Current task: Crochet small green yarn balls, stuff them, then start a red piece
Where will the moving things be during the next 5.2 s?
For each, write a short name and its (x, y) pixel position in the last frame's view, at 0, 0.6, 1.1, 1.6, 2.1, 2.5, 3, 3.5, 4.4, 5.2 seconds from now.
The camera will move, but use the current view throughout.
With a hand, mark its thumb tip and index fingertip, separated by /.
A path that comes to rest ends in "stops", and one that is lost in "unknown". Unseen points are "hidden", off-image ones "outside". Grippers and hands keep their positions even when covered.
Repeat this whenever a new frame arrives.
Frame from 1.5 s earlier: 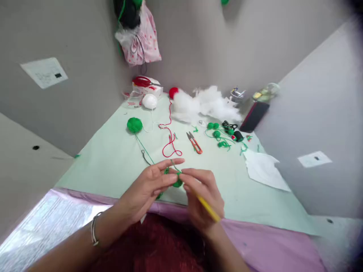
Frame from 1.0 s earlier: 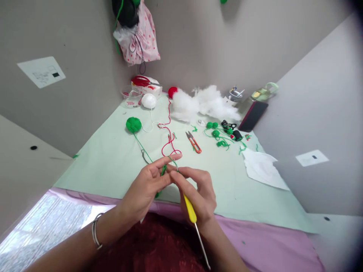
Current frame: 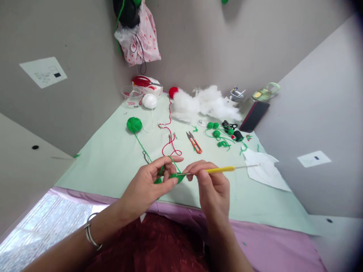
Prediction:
yellow-handled crochet hook: (218, 170) (217, 168) (205, 210) (217, 178) (211, 178) (217, 168) (223, 198) (221, 169) (190, 217) (222, 175)
left hand: (180, 178)/(183, 160) (178, 177)/(183, 161) (181, 176)/(180, 156) (182, 175)/(184, 156) (181, 173)/(184, 157) (179, 177)/(183, 159) (176, 177)/(180, 158) (176, 178)/(183, 160) (181, 175)/(179, 152) (178, 176)/(182, 155)
right hand: (200, 169)/(190, 174) (203, 168)/(192, 172) (185, 185)/(177, 177) (192, 172)/(183, 170) (194, 171)/(186, 172) (203, 166)/(193, 172) (194, 183)/(184, 182) (207, 168)/(196, 173) (180, 187)/(170, 180) (202, 173)/(192, 176)

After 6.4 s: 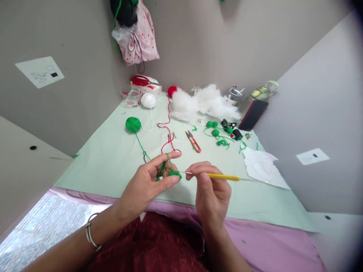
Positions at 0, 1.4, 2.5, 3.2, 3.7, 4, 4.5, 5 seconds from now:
yellow-handled crochet hook: (221, 177) (194, 218) (213, 177) (220, 172) (225, 190) (228, 207) (212, 225) (226, 205)
left hand: (182, 175)/(181, 154) (182, 180)/(179, 152) (185, 180)/(186, 157) (177, 179)/(181, 159) (172, 176)/(185, 162) (173, 176)/(182, 160) (173, 177)/(185, 162) (175, 175)/(179, 157)
right hand: (201, 172)/(192, 175) (183, 186)/(173, 182) (195, 173)/(185, 173) (203, 170)/(192, 174) (194, 181)/(184, 181) (196, 189)/(183, 189) (185, 194)/(175, 190) (200, 187)/(187, 186)

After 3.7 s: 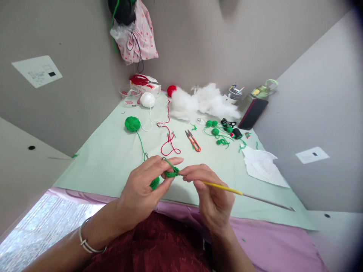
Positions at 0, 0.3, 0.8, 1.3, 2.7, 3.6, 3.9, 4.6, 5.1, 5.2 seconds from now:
yellow-handled crochet hook: (223, 188) (227, 205) (211, 224) (224, 204) (209, 196) (215, 179) (210, 164) (215, 166) (224, 182) (220, 193)
small green crochet piece: (172, 173) (174, 173) (172, 173) (174, 171) (174, 173) (178, 176) (174, 180) (178, 177) (175, 176) (174, 175)
left hand: (171, 175)/(184, 161) (172, 175)/(180, 159) (172, 177)/(184, 161) (174, 174)/(178, 156) (180, 173)/(179, 152) (180, 171)/(180, 149) (176, 176)/(186, 159) (180, 177)/(181, 155) (175, 176)/(178, 156) (173, 175)/(178, 155)
right hand: (193, 180)/(183, 180) (195, 188)/(182, 188) (184, 193)/(173, 189) (199, 186)/(186, 185) (184, 178)/(176, 171) (193, 172)/(184, 171) (201, 163)/(194, 169) (203, 164)/(194, 169) (198, 177)/(188, 180) (192, 182)/(183, 182)

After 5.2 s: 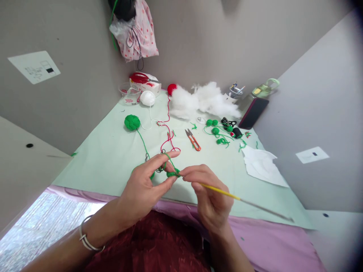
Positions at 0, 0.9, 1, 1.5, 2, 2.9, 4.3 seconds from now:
yellow-handled crochet hook: (220, 192) (220, 195) (229, 182) (215, 176) (214, 171) (220, 195) (194, 224)
left hand: (173, 174)/(178, 154) (179, 172)/(181, 152) (178, 169)/(181, 151) (180, 173)/(180, 149) (184, 176)/(183, 151) (174, 172)/(178, 154) (175, 170)/(176, 150)
right hand: (192, 181)/(183, 181) (196, 181)/(186, 177) (207, 175)/(196, 175) (194, 171)/(186, 171) (195, 167)/(187, 168) (192, 182)/(182, 181) (180, 184)/(170, 180)

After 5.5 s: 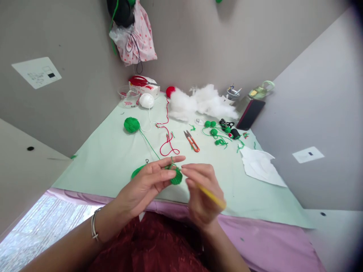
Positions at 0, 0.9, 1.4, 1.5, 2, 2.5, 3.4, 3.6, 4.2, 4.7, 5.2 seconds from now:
yellow-handled crochet hook: (211, 196) (217, 167) (225, 197) (225, 200) (219, 200) (206, 211) (214, 176) (213, 172) (212, 171) (190, 213) (211, 173)
left hand: (178, 168)/(183, 156) (177, 179)/(181, 158) (174, 177)/(179, 157) (173, 176)/(178, 155) (171, 174)/(177, 159) (179, 172)/(179, 151) (180, 174)/(180, 153) (178, 171)/(179, 151) (177, 173)/(179, 150) (181, 174)/(177, 151) (180, 174)/(182, 156)
right hand: (190, 177)/(181, 171) (203, 168)/(192, 172) (195, 185)/(186, 182) (194, 187)/(185, 185) (190, 184)/(180, 184) (184, 185)/(177, 178) (192, 171)/(186, 170) (195, 170)/(187, 168) (196, 171)/(188, 171) (182, 184)/(175, 179) (194, 169)/(186, 168)

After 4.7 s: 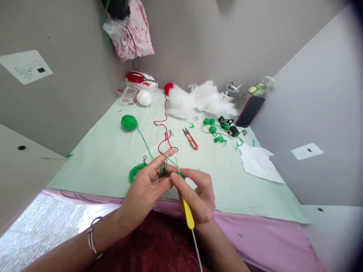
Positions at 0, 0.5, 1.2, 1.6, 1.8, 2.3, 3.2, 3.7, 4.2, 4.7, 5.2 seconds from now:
yellow-handled crochet hook: (188, 212) (210, 171) (207, 163) (214, 168) (215, 164) (223, 170) (223, 185) (217, 173) (216, 174) (220, 167) (221, 200)
small green crochet piece: (180, 176) (176, 176) (169, 182) (181, 178) (181, 178) (176, 177) (171, 175) (177, 177) (179, 178) (179, 176) (174, 173)
left hand: (179, 172)/(175, 149) (178, 172)/(181, 154) (172, 176)/(185, 162) (179, 174)/(183, 158) (180, 175)/(182, 158) (175, 176)/(180, 156) (173, 168)/(178, 153) (181, 174)/(180, 152) (185, 181)/(185, 154) (181, 178)/(181, 151) (175, 175)/(179, 154)
right hand: (180, 183)/(173, 178) (193, 168)/(185, 167) (200, 163)/(192, 170) (199, 166)/(191, 169) (203, 162)/(195, 167) (203, 170)/(193, 173) (200, 176)/(189, 173) (199, 170)/(189, 171) (198, 169)/(189, 169) (205, 166)/(195, 169) (193, 184)/(183, 181)

